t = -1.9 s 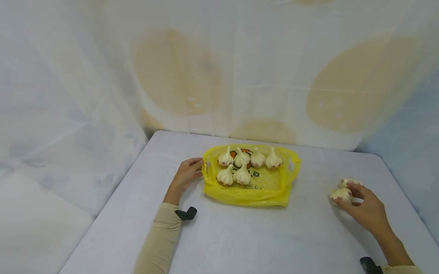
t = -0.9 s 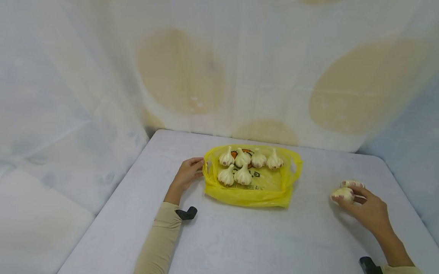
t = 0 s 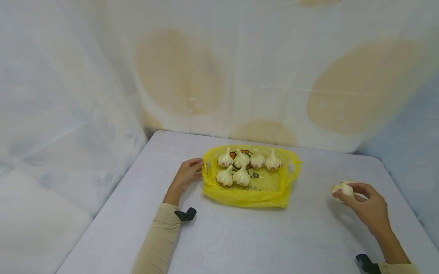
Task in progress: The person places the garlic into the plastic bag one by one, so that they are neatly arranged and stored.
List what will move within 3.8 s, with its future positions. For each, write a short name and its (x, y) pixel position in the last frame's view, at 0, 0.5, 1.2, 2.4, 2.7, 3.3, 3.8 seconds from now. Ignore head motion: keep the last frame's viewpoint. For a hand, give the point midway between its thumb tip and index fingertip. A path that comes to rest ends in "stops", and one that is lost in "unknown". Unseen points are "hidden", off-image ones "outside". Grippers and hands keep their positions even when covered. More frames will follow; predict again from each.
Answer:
white garlic bulb: (344, 191) (346, 188) (331, 174) (314, 174) (314, 174) (313, 170) (292, 164)
right hand: (344, 190) (342, 185) (328, 174) (312, 173) (312, 174) (309, 168) (290, 164)

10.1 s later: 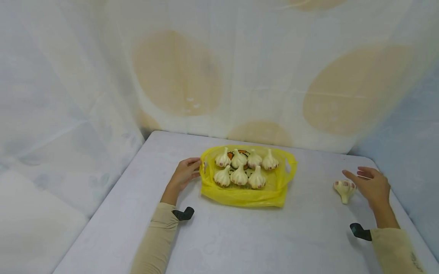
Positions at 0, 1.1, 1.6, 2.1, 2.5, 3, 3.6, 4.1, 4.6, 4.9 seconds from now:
white garlic bulb with purple spots: (344, 190) (344, 189) (348, 185) (343, 166) (338, 160) (323, 156) (324, 153) (323, 157) (321, 157) (313, 157)

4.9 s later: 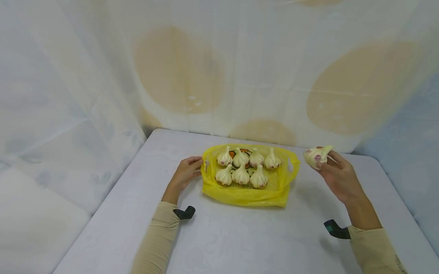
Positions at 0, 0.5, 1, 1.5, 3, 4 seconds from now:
white garlic bulb with purple spots: (316, 157) (303, 159) (284, 165) (277, 171) (276, 178) (276, 178)
right hand: (317, 155) (303, 160) (285, 166) (278, 174) (278, 180) (276, 178)

